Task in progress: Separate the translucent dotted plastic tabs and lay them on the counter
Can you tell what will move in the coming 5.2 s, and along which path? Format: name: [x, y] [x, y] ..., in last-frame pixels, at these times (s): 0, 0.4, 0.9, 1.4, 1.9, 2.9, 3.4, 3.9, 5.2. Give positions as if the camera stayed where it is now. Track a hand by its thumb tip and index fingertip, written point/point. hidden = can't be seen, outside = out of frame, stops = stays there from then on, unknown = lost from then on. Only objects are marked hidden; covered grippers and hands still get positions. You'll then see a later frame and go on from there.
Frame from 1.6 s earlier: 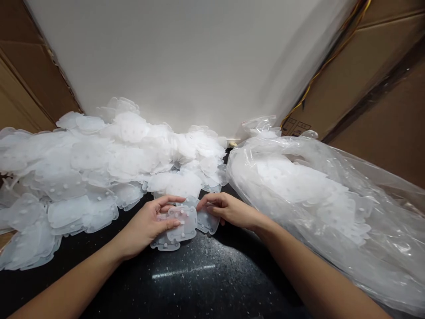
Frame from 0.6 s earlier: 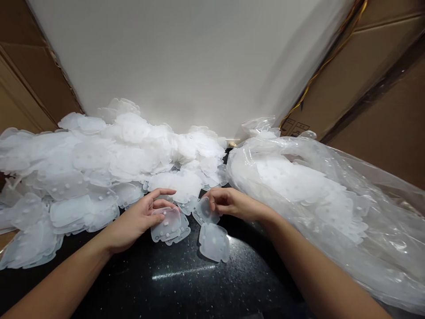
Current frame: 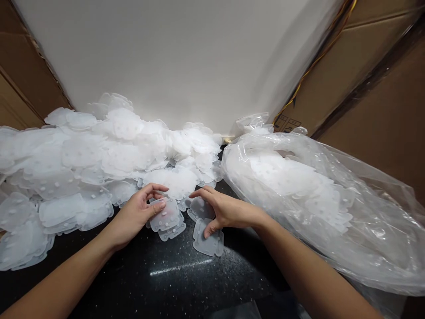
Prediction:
translucent dotted plastic tab: [208, 239] [209, 235] [202, 213] hidden hidden hidden hidden hidden hidden
translucent dotted plastic tab: [199, 209] [201, 212] [207, 199] [202, 201] [205, 199] [204, 197] [205, 196] hidden hidden
small stack of translucent tabs: [165, 215] [169, 214] [172, 209] [198, 221] [199, 220] [194, 220] [194, 218] [196, 212] [206, 213]
translucent dotted plastic tab: [173, 230] [173, 230] [173, 230] [173, 230] [173, 230] [173, 230] [173, 230] [173, 230] [162, 243]
left hand: [170, 198]/[168, 192] [172, 200]/[171, 193] [172, 211]/[174, 191] [192, 246]/[202, 208] [158, 219]/[156, 208] [174, 218]/[176, 226] [183, 216]/[179, 225] [177, 211]/[176, 219] [161, 234]/[154, 228]
right hand: [203, 238]/[190, 199] [201, 228]/[191, 204] [205, 203]/[208, 199] [197, 200]/[197, 196] [201, 213]/[199, 200] [201, 212]/[196, 194] [201, 210]/[196, 193] [198, 205]/[196, 191] [207, 208]/[195, 204]

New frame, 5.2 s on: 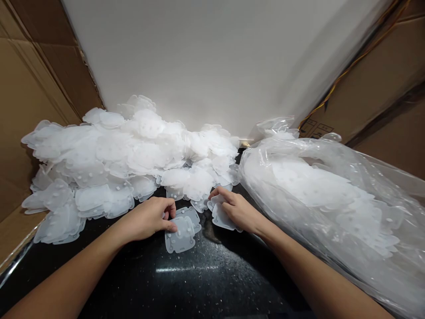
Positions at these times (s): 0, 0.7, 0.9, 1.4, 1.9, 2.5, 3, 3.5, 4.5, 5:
small stack of translucent tabs: [223, 214] [225, 231] [237, 217] [250, 228] [256, 233] [245, 212] [241, 227] [233, 236] hidden hidden
translucent dotted plastic tab: [179, 236] [186, 227] [187, 224] [186, 220] [185, 223] [185, 225] [185, 225] [189, 226] hidden hidden
translucent dotted plastic tab: [190, 220] [196, 212] [204, 204] [216, 221] [217, 225] [224, 198] hidden hidden hidden hidden
left hand: [178, 228]/[171, 221] [188, 211]/[180, 210] [184, 237]/[185, 224] [184, 204]/[176, 213] [184, 202]/[179, 210] [185, 206]/[178, 214] [187, 206]/[179, 213] [189, 208]/[182, 215] [190, 203]/[196, 192] [184, 204]/[191, 205]
right hand: [224, 208]/[212, 203] [205, 211]/[204, 212] [210, 201]/[215, 205] [224, 221]/[221, 221] [230, 229]/[216, 219] [231, 197]/[229, 196] [214, 211]/[212, 209] [203, 218]/[198, 213] unknown

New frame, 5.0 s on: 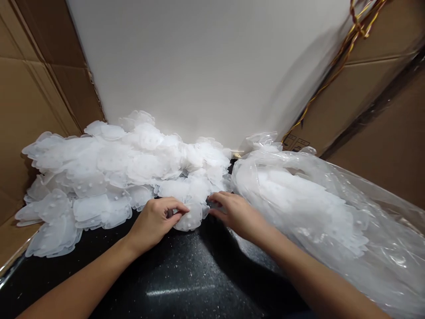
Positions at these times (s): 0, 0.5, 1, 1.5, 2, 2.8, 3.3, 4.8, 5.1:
translucent dotted plastic tab: hidden [209, 214] [209, 225] [209, 223] [208, 222] [208, 210] [212, 209] [236, 231] [236, 231]
translucent dotted plastic tab: hidden [178, 216] [189, 230] stops
translucent dotted plastic tab: hidden hidden hidden [180, 213] [182, 213] [171, 225] [173, 226] [195, 216] [195, 216]
left hand: [183, 212]/[189, 212] [173, 203]/[170, 205] [185, 240]/[181, 238] [174, 206]/[175, 211] [183, 209]/[178, 217] [170, 185]/[190, 202] [166, 183]/[190, 200] [192, 219]/[198, 204] [193, 220]/[198, 203]
right hand: [211, 210]/[208, 204] [211, 213]/[211, 210] [225, 217]/[218, 220] [225, 204]/[215, 202] [213, 213]/[210, 203] [214, 197]/[214, 196] [215, 196]/[216, 196] [207, 205]/[208, 214] [207, 204]/[208, 213]

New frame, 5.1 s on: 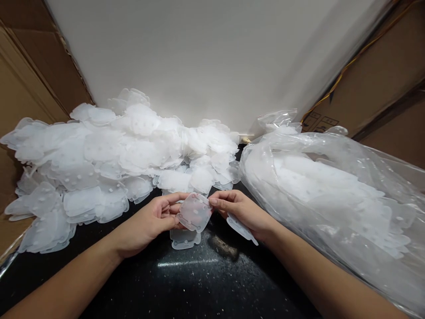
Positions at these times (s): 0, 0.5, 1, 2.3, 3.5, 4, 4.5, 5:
translucent dotted plastic tab: [242, 229] [243, 230] [245, 237] [238, 239] [241, 239] [241, 237] [242, 238] [240, 245]
translucent dotted plastic tab: [195, 213] [195, 213] [196, 219] [195, 210] [193, 217] [198, 229] [195, 226] [185, 218]
left hand: [191, 219]/[198, 197] [187, 216]/[195, 188] [190, 207]/[195, 203] [187, 201]/[184, 208] [188, 207]/[189, 203] [191, 210]/[197, 209] [190, 205]/[193, 208] [192, 216]/[194, 194]
right hand: [208, 200]/[209, 209] [208, 199]/[211, 210] [208, 205]/[212, 215] [205, 214]/[212, 215] [205, 215]/[207, 215] [206, 208]/[206, 209] [204, 211]/[204, 216] [203, 232]/[196, 214]

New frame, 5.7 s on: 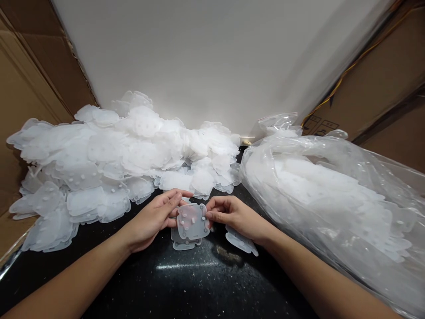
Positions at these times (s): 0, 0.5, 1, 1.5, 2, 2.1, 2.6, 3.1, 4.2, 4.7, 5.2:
translucent dotted plastic tab: [241, 241] [242, 241] [235, 250] [235, 245] [228, 257] [231, 253] [240, 240] [241, 241] [241, 237] [228, 246] [305, 107]
translucent dotted plastic tab: [185, 241] [185, 241] [185, 241] [185, 241] [186, 242] [189, 236] [195, 223] [194, 225] [192, 228] [191, 230] hidden
translucent dotted plastic tab: [193, 222] [193, 222] [138, 206] [154, 237] [154, 240] [155, 239] [153, 239] [152, 239] [152, 227] [175, 232] [173, 220]
left hand: [186, 192]/[193, 197] [181, 188]/[192, 196] [154, 179]/[157, 183] [185, 214]/[189, 209] [182, 219]/[191, 213] [185, 218]/[190, 211] [182, 217]/[191, 213] [183, 217]/[191, 211] [174, 186]/[178, 196] [191, 215]/[195, 200] [182, 212]/[183, 203]
right hand: [203, 214]/[205, 218] [203, 213]/[206, 217] [199, 229]/[196, 217] [201, 220]/[207, 218] [196, 236]/[199, 228] [196, 228]/[203, 226] [204, 206]/[202, 213] [202, 214]/[199, 213] [207, 212]/[204, 214] [198, 220]/[199, 220] [307, 91]/[310, 95]

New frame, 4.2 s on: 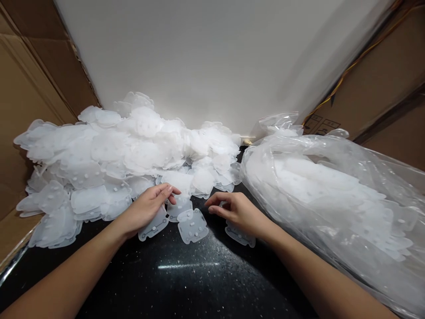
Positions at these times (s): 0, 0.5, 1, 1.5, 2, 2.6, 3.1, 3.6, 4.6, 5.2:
translucent dotted plastic tab: [240, 235] [227, 244] [304, 107] hidden hidden hidden hidden hidden hidden hidden
translucent dotted plastic tab: [153, 225] [175, 229] [174, 218] [146, 221] [146, 219] [147, 216] [148, 227] [146, 228] [144, 222] [145, 220]
translucent dotted plastic tab: hidden hidden hidden [177, 211] [186, 211] [201, 214] [206, 209] [213, 226] stops
translucent dotted plastic tab: hidden hidden hidden hidden hidden [171, 193] [179, 212] [180, 212] [213, 207] [213, 207]
left hand: [175, 185]/[179, 195] [192, 213]/[195, 199] [182, 210]/[184, 201] [155, 199]/[166, 189] [163, 193]/[169, 181] [172, 184]/[165, 193] [179, 191]/[181, 212] [180, 194]/[180, 206] [170, 192]/[170, 181] [165, 191]/[167, 185]
right hand: [207, 211]/[204, 212] [199, 218]/[199, 218] [305, 91]/[309, 95] [222, 173]/[220, 173] [190, 215]/[199, 206] [211, 213]/[205, 201] [212, 200]/[211, 196] [220, 205]/[211, 206] [224, 196]/[217, 185] [220, 192]/[216, 184]

